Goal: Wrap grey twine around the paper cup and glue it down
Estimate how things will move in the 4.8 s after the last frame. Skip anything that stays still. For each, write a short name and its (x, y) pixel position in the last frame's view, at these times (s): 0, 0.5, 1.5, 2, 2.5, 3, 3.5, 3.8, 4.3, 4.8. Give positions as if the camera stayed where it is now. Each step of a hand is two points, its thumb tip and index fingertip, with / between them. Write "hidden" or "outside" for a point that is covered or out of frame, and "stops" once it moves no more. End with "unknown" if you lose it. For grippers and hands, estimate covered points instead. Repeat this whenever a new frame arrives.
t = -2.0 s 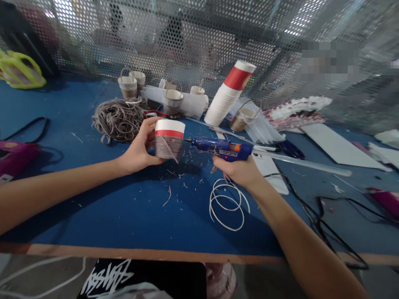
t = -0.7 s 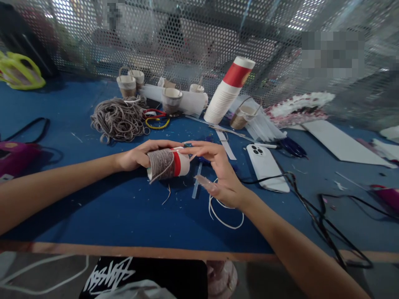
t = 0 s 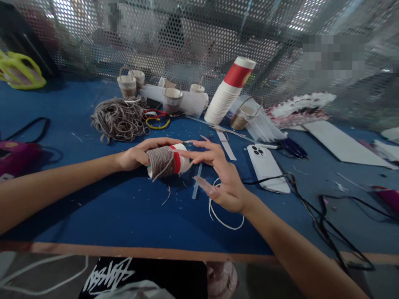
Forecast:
twine-wrapped red and white paper cup: (168, 161) (168, 161) (167, 158) (169, 145) (171, 149) (170, 151) (169, 154) (166, 153) (166, 155) (164, 149)
left hand: (149, 165)/(182, 144) (152, 166)/(183, 144) (152, 164)/(180, 141) (161, 166)/(162, 127) (162, 168)/(166, 129) (160, 169)/(170, 131) (154, 165)/(173, 134) (146, 157)/(175, 135) (146, 158)/(176, 137) (143, 153)/(172, 133)
right hand: (198, 184)/(191, 166) (218, 170)/(207, 163) (211, 175)/(203, 179) (181, 171)/(186, 170) (190, 167)/(186, 173) (191, 168)/(190, 175) (194, 175)/(193, 169) (202, 182)/(204, 166) (199, 189)/(194, 181) (200, 189)/(193, 186)

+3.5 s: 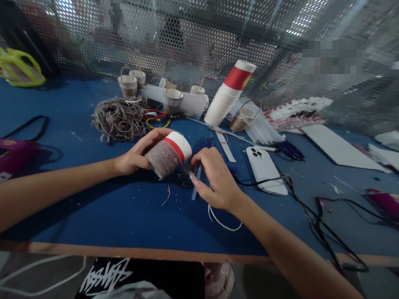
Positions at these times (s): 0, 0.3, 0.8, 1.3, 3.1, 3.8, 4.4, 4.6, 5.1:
twine-wrapped red and white paper cup: (169, 154) (166, 153) (166, 155) (164, 150) (162, 139) (177, 152) (175, 143) (174, 141) (170, 143)
blue hot glue gun: (209, 146) (209, 146) (209, 146) (209, 146) (209, 146) (209, 146) (209, 146) (210, 155) (231, 140)
left hand: (154, 166)/(173, 135) (146, 157)/(175, 136) (147, 158)/(177, 138) (143, 153)/(173, 134) (147, 142)/(164, 131) (172, 173)/(176, 131) (171, 166)/(168, 131) (172, 163)/(167, 130) (165, 161)/(168, 123)
right hand: (194, 176)/(193, 170) (202, 183)/(204, 168) (199, 190)/(194, 182) (200, 190)/(192, 187) (198, 189)/(192, 188) (183, 174)/(205, 138) (211, 164)/(216, 133) (214, 168)/(217, 155) (228, 149)/(231, 153)

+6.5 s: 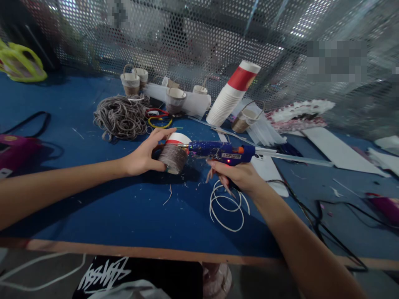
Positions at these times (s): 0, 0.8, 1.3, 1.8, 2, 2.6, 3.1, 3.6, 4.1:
twine-wrapped red and white paper cup: (175, 153) (175, 153) (174, 151) (172, 148) (170, 154) (170, 159) stops
blue hot glue gun: (225, 152) (225, 152) (228, 152) (219, 150) (210, 158) stops
left hand: (166, 168)/(178, 130) (167, 168)/(176, 134) (164, 166)/(174, 133) (163, 163)/(174, 128) (158, 163)/(176, 130) (151, 165)/(180, 135) stops
right hand: (205, 162)/(215, 177) (206, 163)/(213, 178) (207, 161)/(216, 174) (205, 162)/(223, 150) (210, 170)/(225, 147) (191, 183)/(189, 161) (193, 187)/(186, 161) (197, 184)/(189, 170) (203, 186)/(200, 182)

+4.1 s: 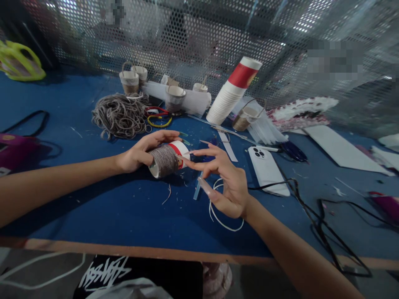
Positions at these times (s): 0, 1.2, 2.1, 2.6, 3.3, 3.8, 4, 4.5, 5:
twine-wrapped red and white paper cup: (169, 159) (169, 159) (170, 133) (177, 132) (159, 131) stops
left hand: (149, 164)/(180, 135) (149, 162)/(179, 135) (165, 153)/(163, 117) (172, 150)/(172, 122) (171, 140)/(160, 148) (164, 123)/(155, 133) (162, 122)/(152, 131) (169, 130)/(164, 132) (165, 129)/(162, 133)
right hand: (202, 185)/(199, 180) (202, 185)/(191, 181) (238, 143)/(225, 143) (214, 151)/(211, 149) (204, 154)/(193, 151) (181, 103)/(177, 107) (172, 101)/(168, 101) (148, 112)/(147, 108) (142, 121)/(141, 122)

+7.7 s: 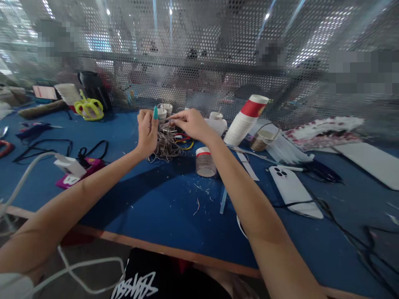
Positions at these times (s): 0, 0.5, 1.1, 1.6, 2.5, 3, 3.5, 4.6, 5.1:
bundle of grey twine: (165, 141) (160, 140) stops
left hand: (155, 116)/(156, 125) (175, 143)/(173, 149) (161, 136)/(161, 139) (163, 134)/(163, 138) (164, 137)/(163, 140) (158, 136)/(157, 139) (156, 136)/(156, 139) (162, 131)/(163, 134) (164, 137)/(163, 141)
right hand: (172, 122)/(164, 122) (214, 90)/(208, 89) (295, 82)/(285, 79) (203, 110)/(203, 110) (206, 112)/(203, 119) unknown

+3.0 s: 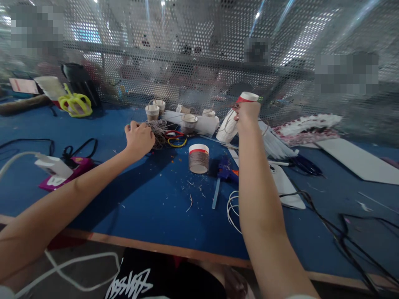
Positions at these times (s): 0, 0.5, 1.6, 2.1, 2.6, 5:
left hand: (150, 132)/(150, 136) (148, 132)/(149, 136) (154, 128)/(155, 130) (156, 133)/(156, 138) (153, 136)/(152, 140) (153, 135)/(151, 138)

